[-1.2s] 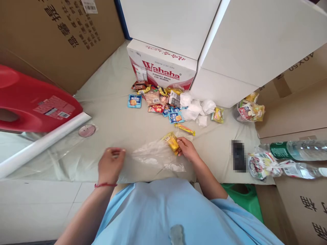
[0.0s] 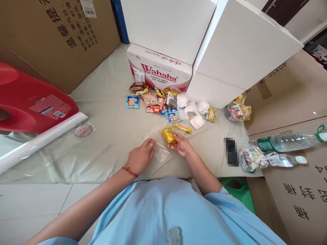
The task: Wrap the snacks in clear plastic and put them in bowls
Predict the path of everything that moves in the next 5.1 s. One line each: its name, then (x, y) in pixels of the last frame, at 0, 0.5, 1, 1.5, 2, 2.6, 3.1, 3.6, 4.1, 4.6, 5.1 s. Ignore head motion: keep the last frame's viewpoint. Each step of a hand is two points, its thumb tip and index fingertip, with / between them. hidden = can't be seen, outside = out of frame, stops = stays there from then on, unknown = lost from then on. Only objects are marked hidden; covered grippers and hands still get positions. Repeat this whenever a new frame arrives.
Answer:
yellow snack packet: (169, 136) (175, 139) (168, 167) (175, 149) (155, 148) stops
red snack packet: (153, 109) (153, 109) (153, 109) (153, 109) (153, 109) (153, 109) (153, 109) (153, 109) (151, 108) (165, 144) (164, 145)
clear plastic sheet: (161, 146) (160, 149) (162, 150) (164, 151) (164, 150) (165, 153) (165, 151) stops
left hand: (153, 148)/(156, 144) (145, 152)/(150, 144) (145, 149)/(150, 137) (146, 146)/(148, 139) (143, 150)/(148, 146) (148, 159)/(152, 148) (139, 158)/(142, 161) (144, 162)/(143, 167) stops
right hand: (172, 133)/(171, 133) (183, 137)/(180, 137) (172, 161)/(172, 162) (186, 142)/(184, 145) (180, 148)/(180, 148) (180, 171)/(177, 165) (182, 148)/(183, 151) (170, 123)/(168, 113) (155, 110)/(154, 108) (169, 140)/(167, 141) (161, 151)/(161, 139)

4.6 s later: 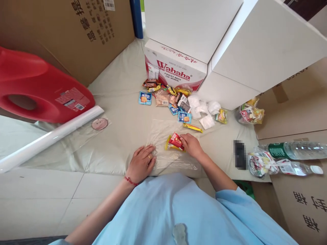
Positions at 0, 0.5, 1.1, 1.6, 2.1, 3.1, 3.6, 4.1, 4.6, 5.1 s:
clear plastic sheet: (174, 148) (174, 148) (174, 148) (173, 149) (170, 139) (175, 141) (173, 143) (177, 143) (183, 144) (183, 146)
left hand: (155, 157)/(155, 160) (155, 157)/(154, 161) (153, 161)/(153, 162) (151, 157)/(154, 157) (136, 134)/(135, 127) (176, 146)/(179, 144) (163, 144)/(168, 145) (163, 140)/(162, 142) (177, 152)/(182, 143) (176, 154)/(185, 145)
right hand: (181, 138)/(178, 139) (173, 149)/(173, 137) (174, 151)/(171, 138) (192, 165)/(185, 164) (191, 140)/(190, 150) (179, 124)/(179, 125) (178, 151)/(170, 147) (178, 152)/(167, 149) (194, 156)/(190, 156) (192, 148)/(193, 147)

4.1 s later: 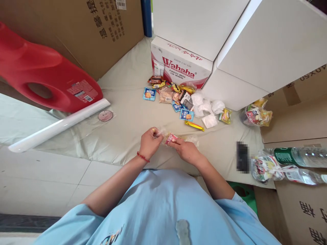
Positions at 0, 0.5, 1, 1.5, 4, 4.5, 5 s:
yellow snack packet: hidden (173, 137) (172, 137) (170, 137) (224, 111) (227, 112) (227, 112)
red snack packet: (172, 140) (178, 141) (176, 140) (173, 138) hidden hidden hidden
clear plastic sheet: (176, 140) (182, 141) (183, 143) (174, 138) (225, 111) stops
clear plastic sheet: (209, 120) (209, 120) (209, 120) (209, 120) (209, 120) (207, 123) (187, 145)
left hand: (163, 136)/(162, 137) (176, 148)/(182, 140) (175, 151)/(185, 142) (176, 152)/(182, 147) (160, 153)/(165, 152) (160, 153)/(163, 153) (186, 148)/(183, 144)
right hand: (177, 148)/(167, 144) (193, 153)/(189, 154) (191, 145)/(193, 145) (179, 136)/(181, 138) (233, 105)/(228, 109) (210, 126)/(208, 125) (187, 143)/(187, 144)

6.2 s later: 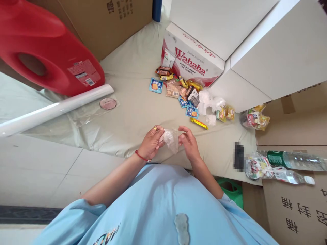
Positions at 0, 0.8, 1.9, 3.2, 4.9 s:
clear plastic sheet: (171, 139) (165, 140) (168, 138) (178, 138) (177, 139)
left hand: (167, 128)/(162, 132) (155, 145)/(154, 146) (157, 129)/(156, 126) (162, 135)/(158, 145) unknown
right hand: (178, 134)/(178, 127) (203, 107)/(203, 101) (182, 134)/(180, 135) (205, 132)/(199, 133) (203, 145)/(201, 145)

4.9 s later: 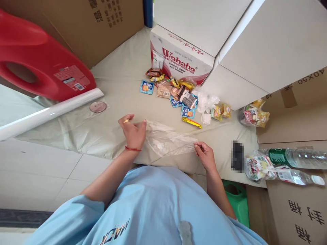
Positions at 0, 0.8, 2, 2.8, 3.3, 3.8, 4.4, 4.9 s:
clear plastic sheet: (170, 140) (168, 141) (170, 142) (160, 142) stops
right hand: (194, 145)/(193, 145) (191, 142)/(189, 143) (146, 171)/(144, 166) (185, 113)/(187, 105) (187, 112)/(188, 105) (178, 102)/(178, 100) (173, 101)/(181, 98) (171, 104)/(175, 101)

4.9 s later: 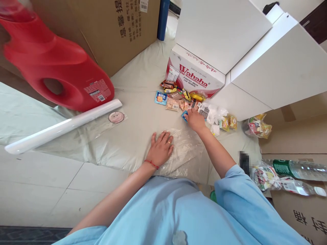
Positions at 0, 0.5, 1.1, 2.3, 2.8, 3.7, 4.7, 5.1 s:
clear plastic sheet: (181, 155) (181, 155) (181, 155) (181, 155) (181, 155) (181, 155) (181, 155) (174, 155)
blue cracker packet: (185, 116) (167, 98) (157, 95) (176, 152) (178, 152) (173, 152) stops
blue cracker packet: (161, 99) (161, 99) (155, 97) (176, 154) (178, 154) (173, 153) stops
right hand: (185, 115)/(188, 113) (167, 98)/(167, 97) (158, 98)/(159, 92) (174, 161)/(174, 147) (184, 158)/(183, 148) (181, 153)/(179, 151) (185, 181)/(185, 166) (186, 163)/(185, 162)

